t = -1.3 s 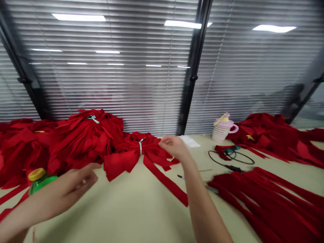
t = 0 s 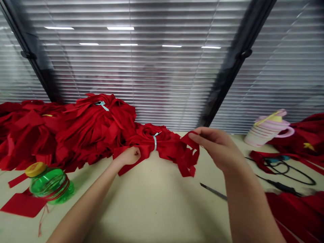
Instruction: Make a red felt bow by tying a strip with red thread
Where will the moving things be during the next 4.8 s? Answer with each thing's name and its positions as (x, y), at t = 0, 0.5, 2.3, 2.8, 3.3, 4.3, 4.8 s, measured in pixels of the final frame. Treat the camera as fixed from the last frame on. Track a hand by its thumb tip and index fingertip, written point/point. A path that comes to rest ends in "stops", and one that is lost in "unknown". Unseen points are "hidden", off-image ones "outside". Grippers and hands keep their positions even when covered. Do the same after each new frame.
long red felt strip: (189, 150) (171, 169) (150, 166) stops
red thread: (43, 217) (43, 217) (43, 217) (42, 215) (42, 213) outside outside
left hand: (146, 154)/(146, 153) (161, 165)/(157, 165) unknown
right hand: (186, 135)/(189, 142) (160, 160)/(166, 165) unknown

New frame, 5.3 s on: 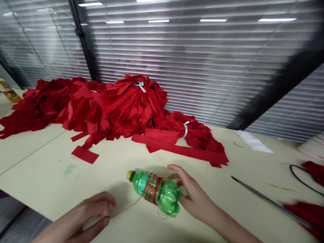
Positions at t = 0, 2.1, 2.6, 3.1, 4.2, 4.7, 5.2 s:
green bottle with yellow cap: (156, 191) hidden (268, 148) stops
red thread: (128, 207) (187, 152) (185, 157) (199, 146) (226, 226) (219, 212) (222, 220)
slim metal craft knife: (271, 201) (271, 201) (271, 201) hidden outside outside outside
left hand: (103, 223)/(111, 216) (152, 142)/(147, 145) (151, 145)/(148, 148) (165, 138)/(160, 140) outside outside outside

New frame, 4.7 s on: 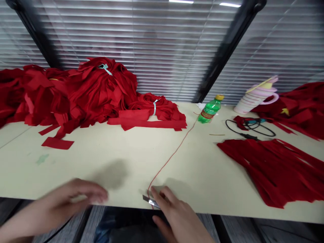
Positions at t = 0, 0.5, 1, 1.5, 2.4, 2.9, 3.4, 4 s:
red thread: (171, 155) (171, 157) (177, 163) (177, 163) (187, 160) (195, 162) stops
slim metal craft knife: (157, 205) (183, 207) (186, 213) (168, 212) (187, 232) (196, 238) outside (189, 223)
left hand: (97, 198)/(107, 196) (142, 202)/(144, 187) (135, 217)/(155, 205) (138, 224)/(152, 198) (160, 207)/(180, 184) (183, 189)/(191, 174) (191, 211)/(195, 190) (172, 217)/(190, 191)
right hand: (160, 215)/(147, 189) (181, 208)/(173, 190) (180, 210)/(170, 198) (171, 213)/(159, 187) (191, 239)/(173, 210) outside/(179, 217) outside/(234, 228) (181, 215)/(182, 223)

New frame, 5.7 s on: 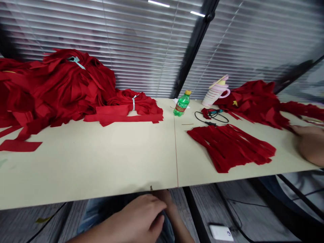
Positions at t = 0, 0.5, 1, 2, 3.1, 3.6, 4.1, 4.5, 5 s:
slim metal craft knife: (152, 190) hidden hidden hidden (197, 171) (182, 159) (182, 160) (183, 160) (200, 163)
left hand: (164, 215)/(168, 209) (183, 195)/(182, 171) (178, 191)/(180, 176) (179, 191)/(180, 176) (180, 188)/(178, 161) (177, 188)/(177, 161) (182, 191)/(178, 181) (183, 195)/(180, 179) (186, 193)/(175, 175)

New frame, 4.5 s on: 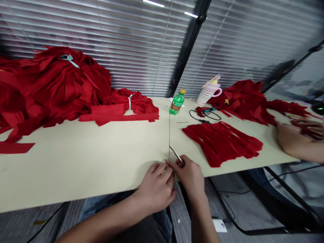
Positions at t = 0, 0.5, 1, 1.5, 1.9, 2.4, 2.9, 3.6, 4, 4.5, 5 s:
slim metal craft knife: (178, 157) (193, 158) (191, 173) (191, 183) (183, 193) (181, 191) (179, 191) (178, 189) (178, 192) (181, 187) (187, 191)
left hand: (178, 189)/(174, 174) (181, 187)/(170, 171) (171, 178)/(171, 171) stops
right hand: (169, 160)/(177, 166) (191, 161)/(186, 159) (195, 175)/(188, 175) (193, 191)/(188, 185) (184, 197)/(178, 187) (183, 197)/(176, 186) (182, 196)/(177, 184) (180, 192)/(176, 182) (181, 197)/(176, 190) (169, 184)/(168, 187) (171, 185)/(169, 188)

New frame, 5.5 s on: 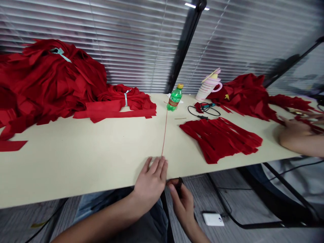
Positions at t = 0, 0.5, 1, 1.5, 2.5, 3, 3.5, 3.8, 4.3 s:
slim metal craft knife: (179, 186) (177, 188) (173, 181) (169, 196) (167, 185) (170, 185) (182, 197) (178, 188) (178, 188)
right hand: (171, 184)/(168, 187) (181, 197)/(176, 189) (158, 177)/(156, 175) (157, 187)/(154, 188) (157, 181)/(155, 178) (159, 181)/(157, 178) (185, 197)/(180, 191) (181, 192)/(175, 183) (178, 189)/(172, 182)

